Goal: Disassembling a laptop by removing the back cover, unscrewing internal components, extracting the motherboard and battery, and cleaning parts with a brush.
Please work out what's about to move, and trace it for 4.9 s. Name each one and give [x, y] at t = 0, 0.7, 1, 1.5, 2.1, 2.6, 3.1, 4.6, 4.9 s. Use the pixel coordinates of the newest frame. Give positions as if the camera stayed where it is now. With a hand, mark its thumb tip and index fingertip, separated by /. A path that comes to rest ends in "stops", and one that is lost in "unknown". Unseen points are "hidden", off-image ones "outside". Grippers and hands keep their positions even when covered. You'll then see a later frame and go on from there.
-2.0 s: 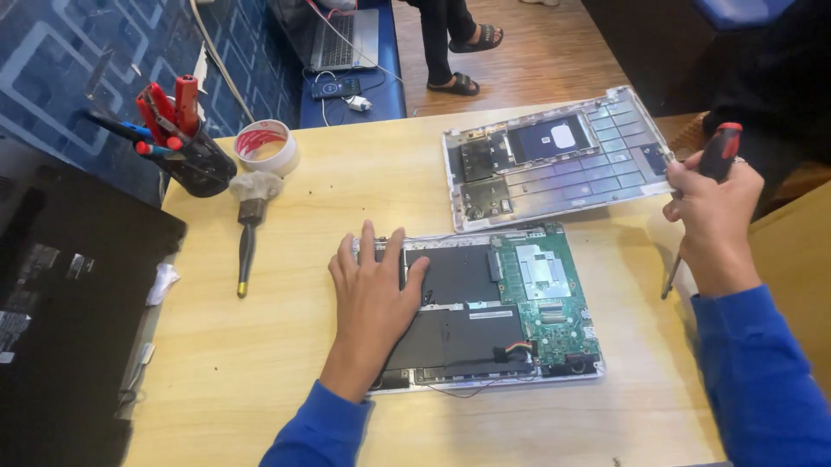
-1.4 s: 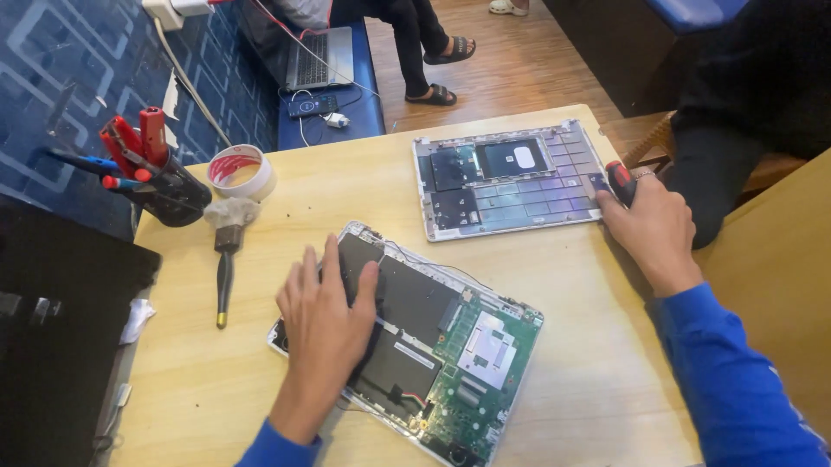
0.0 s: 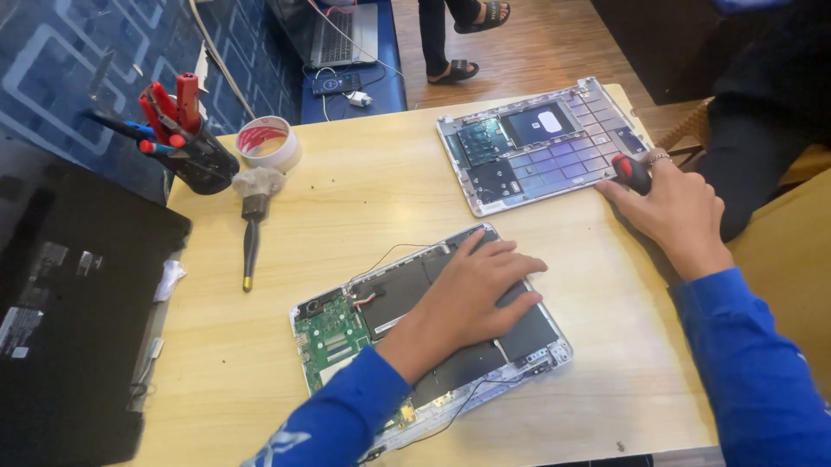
open laptop with motherboard and battery: [428, 340] [473, 330] [492, 324] [497, 329] [497, 329] [497, 329] [500, 329] [514, 334] [516, 334]
red and black screwdriver: [644, 188] [637, 194] [629, 191] [586, 224] [613, 195] [689, 193] [676, 182] [682, 181] [689, 184]
black-handled brush with grey bristles: [253, 223] [253, 223] [253, 223] [260, 215] [311, 219] [339, 236] stops
left hand: [538, 297]/[543, 273] [592, 362]/[562, 285] [611, 355]/[589, 282] [281, 217]/[255, 200] [303, 233]/[300, 213] [342, 244]/[332, 229] [492, 338]/[461, 252] [410, 266]/[401, 250] [393, 256]/[396, 250]
right hand: [600, 179]/[643, 179] [592, 198]/[630, 163] [593, 196]/[618, 177] [555, 230]/[574, 219] [574, 198]/[596, 167] [744, 167]/[715, 147] [723, 142]/[696, 146] [658, 157]/[681, 150] [691, 166]/[711, 149]

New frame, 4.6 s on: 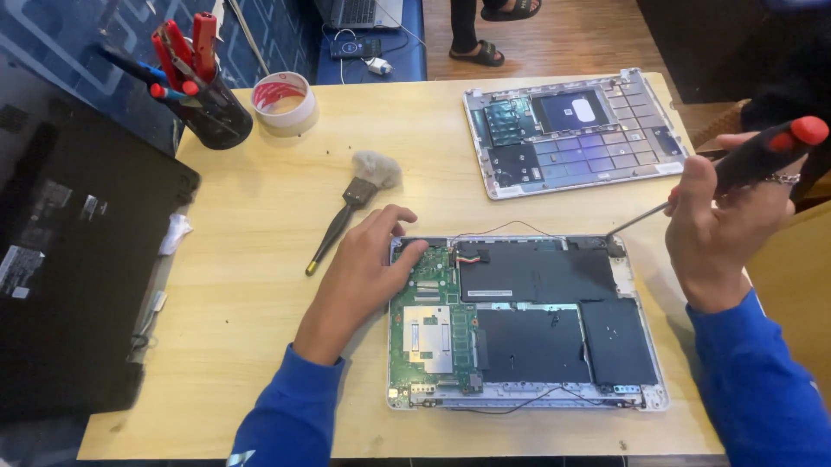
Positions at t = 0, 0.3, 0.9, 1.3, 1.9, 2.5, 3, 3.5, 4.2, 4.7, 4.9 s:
red and black screwdriver: [721, 179] [731, 183] [593, 187] [521, 162] [521, 179] [525, 180] [500, 174] [412, 155] [409, 160] [405, 176] [409, 181]
left hand: [422, 244]/[413, 226] [406, 231]/[408, 226] [430, 239]/[447, 233] [448, 260]/[462, 249] [405, 220]/[405, 212] [447, 248]/[461, 247] [441, 247]/[452, 239] [408, 237]/[418, 234] [406, 237]/[417, 237] [406, 230]/[413, 226] [410, 234]/[416, 219]
right hand: [699, 151]/[724, 146] [738, 162]/[759, 146] [580, 174]/[582, 178] [506, 152]/[507, 140] [505, 172]/[508, 156] [505, 176]/[510, 161] [475, 176]/[495, 137] [391, 178]/[401, 125] [389, 184]/[399, 139] [394, 204]/[378, 172] [398, 211]/[381, 197]

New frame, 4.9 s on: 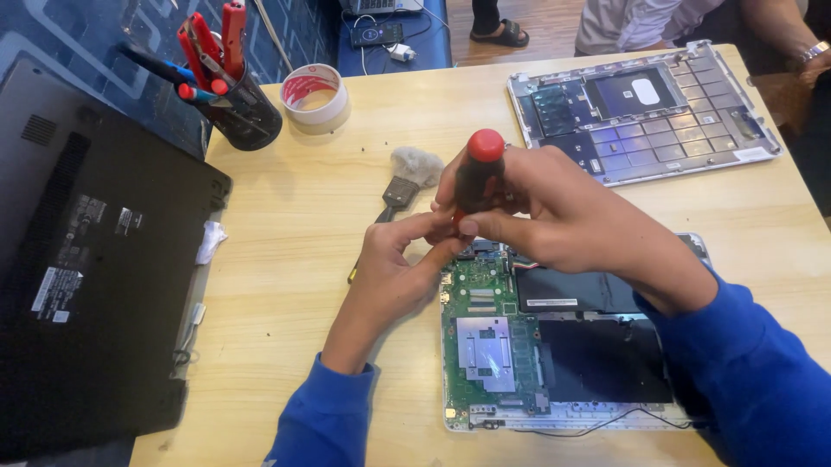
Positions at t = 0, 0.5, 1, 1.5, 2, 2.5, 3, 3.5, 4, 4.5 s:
red and black screwdriver: [475, 188] [468, 185] [469, 190] [474, 205] [461, 204] [463, 200] [465, 179] [460, 174] [453, 182] [463, 174]
left hand: [466, 243]/[470, 225] [462, 242]/[460, 242] [464, 246]/[467, 226] [483, 241]/[429, 254] [461, 247]/[442, 253] [458, 250]/[474, 240] [465, 240]/[463, 237] [463, 241]/[459, 238] [457, 242]/[461, 244] [465, 239]/[457, 233]
right hand: [463, 222]/[442, 207] [449, 212]/[444, 185] [439, 224]/[421, 169] [441, 239]/[469, 173] [439, 242]/[451, 194] [437, 241]/[450, 213] [456, 217]/[435, 160] [452, 210]/[435, 158] [447, 220]/[462, 217] [444, 211]/[437, 186]

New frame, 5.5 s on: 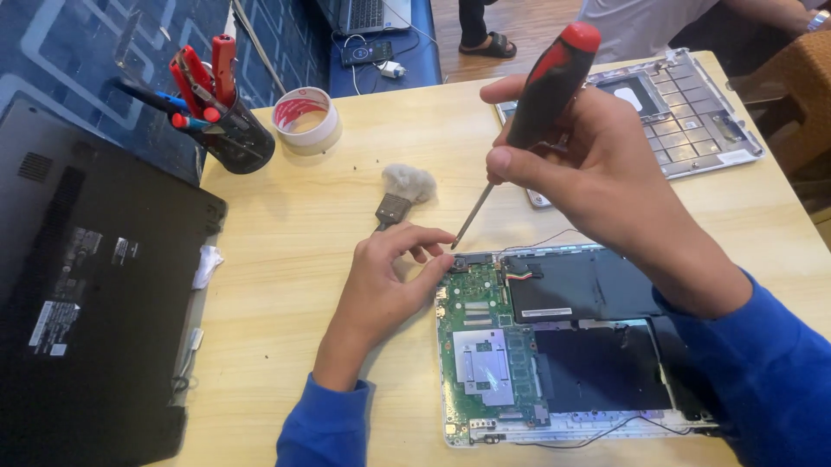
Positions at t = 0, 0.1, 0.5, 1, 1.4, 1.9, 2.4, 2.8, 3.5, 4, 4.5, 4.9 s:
red and black screwdriver: [525, 134] [525, 134] [622, 101] [654, 199] [643, 211] [636, 215] [632, 219] [633, 217] [639, 214] [657, 206] [648, 216] [648, 209]
black-handled brush with grey bristles: [386, 221] [386, 221] [386, 221] [386, 221] [385, 227] [452, 161] [466, 148] stops
tiny dark screw: [453, 246] [453, 247] hidden hidden hidden [320, 257] stops
left hand: [452, 258]/[457, 242] [452, 255]/[457, 249] [348, 226]/[356, 220] [324, 250]/[313, 263] [392, 254]/[373, 255] [459, 180]/[439, 182] [467, 190]/[452, 165] [481, 190]/[470, 168] [452, 226]/[437, 216] [461, 238]/[472, 233] [405, 209]/[420, 206] [500, 269]/[503, 257]
right hand: [487, 162]/[486, 98] [489, 157]/[488, 98] [585, 108]/[607, 39] [644, 187]/[640, 167] [626, 197]/[629, 176] [613, 206]/[615, 181] [612, 207]/[613, 184] [615, 206]/[617, 182] [625, 201]/[629, 179] [642, 196]/[654, 160] [631, 211]/[673, 146] [641, 209]/[680, 146]

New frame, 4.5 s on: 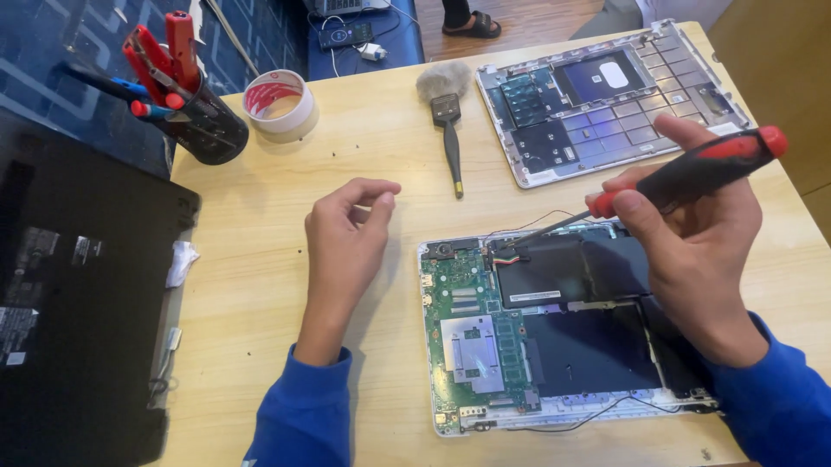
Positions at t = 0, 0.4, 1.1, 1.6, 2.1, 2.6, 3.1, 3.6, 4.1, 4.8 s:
red and black screwdriver: [636, 195] [636, 188] [633, 193] [623, 201] [630, 195] [616, 205] [635, 204] [630, 202] [644, 203] [605, 258]
left hand: [385, 197]/[401, 193] [486, 256]/[489, 243] [514, 273]/[511, 267] [459, 232]/[463, 246] [501, 251]/[502, 250] [488, 269]/[482, 278] [314, 178]/[314, 185] [253, 153]/[247, 159] [280, 161]/[277, 161] [486, 239]/[465, 231]
right hand: [619, 190]/[661, 120] [629, 188]/[669, 120] [620, 187]/[659, 144] [611, 197]/[651, 163] [618, 192]/[655, 158] [596, 207]/[631, 163] [620, 194]/[662, 158] [608, 202]/[646, 159] [620, 199]/[654, 157] [588, 260]/[593, 200]

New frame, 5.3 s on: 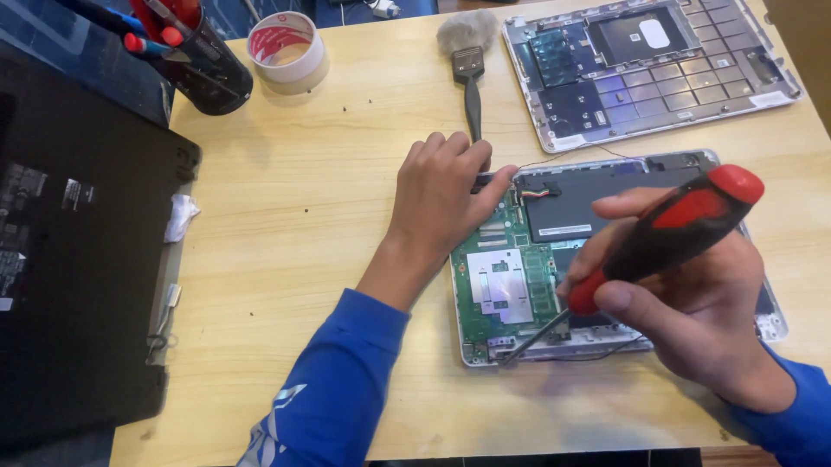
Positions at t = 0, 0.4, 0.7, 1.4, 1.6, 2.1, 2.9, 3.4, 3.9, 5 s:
red and black screwdriver: [623, 266] [609, 254] [608, 268] [713, 202] [724, 197] [717, 114] [603, 66] [603, 63] [593, 71] [580, 94]
left hand: [513, 168]/[481, 175] [508, 204]/[491, 175] [514, 243]/[496, 173] [501, 215]/[503, 175] [476, 198]/[493, 183] [532, 215]/[517, 168] [503, 202]/[507, 182] [503, 201]/[515, 177] [503, 201]/[517, 178] [546, 158]/[528, 164]
right hand: [600, 292]/[602, 209] [588, 270]/[605, 202] [588, 290]/[603, 219] [705, 191]/[746, 134] [716, 177]/[757, 122] [690, 101]/[755, 53] [554, 83]/[597, 19] [557, 83]/[596, 19] [552, 97]/[580, 38] [525, 133]/[574, 76]

